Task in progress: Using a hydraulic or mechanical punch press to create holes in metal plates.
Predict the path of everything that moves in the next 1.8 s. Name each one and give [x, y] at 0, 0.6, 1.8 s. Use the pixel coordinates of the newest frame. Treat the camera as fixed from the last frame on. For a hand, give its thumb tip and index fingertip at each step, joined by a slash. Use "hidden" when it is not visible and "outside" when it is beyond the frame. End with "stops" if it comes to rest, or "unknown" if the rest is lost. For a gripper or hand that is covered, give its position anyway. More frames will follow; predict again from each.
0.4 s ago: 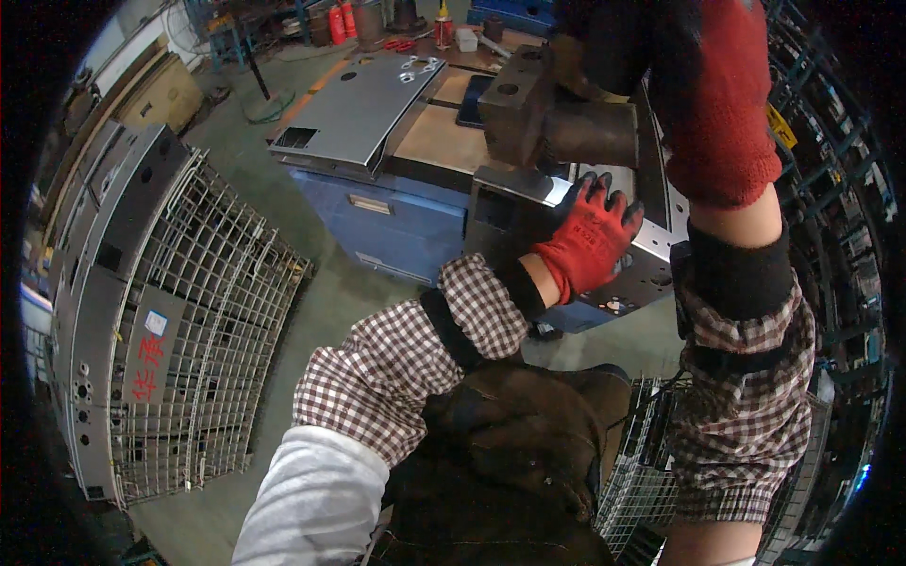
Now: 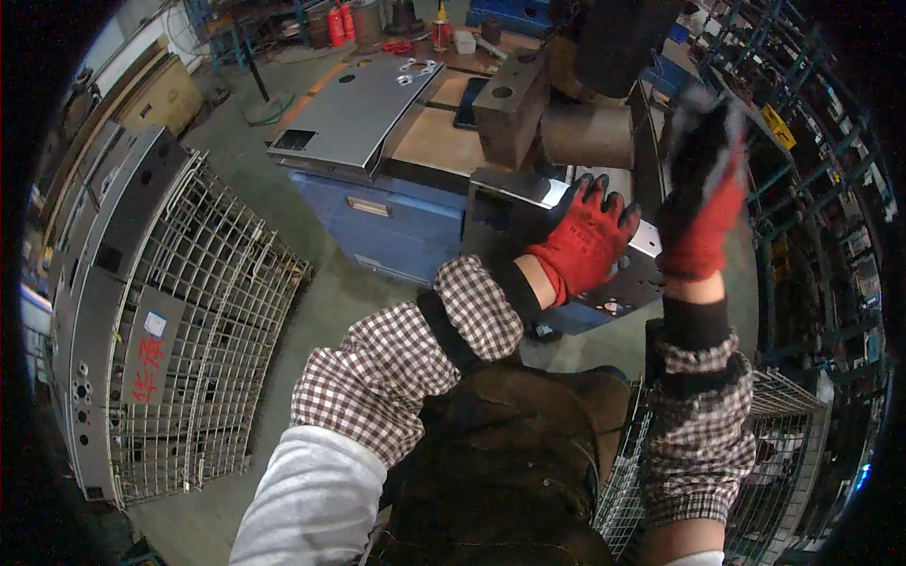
bent gray metal plate with holes: [640, 243] [623, 255] [621, 255]
right hand: [684, 141]/[707, 107] [636, 164]/[631, 161] [630, 162]/[629, 163]

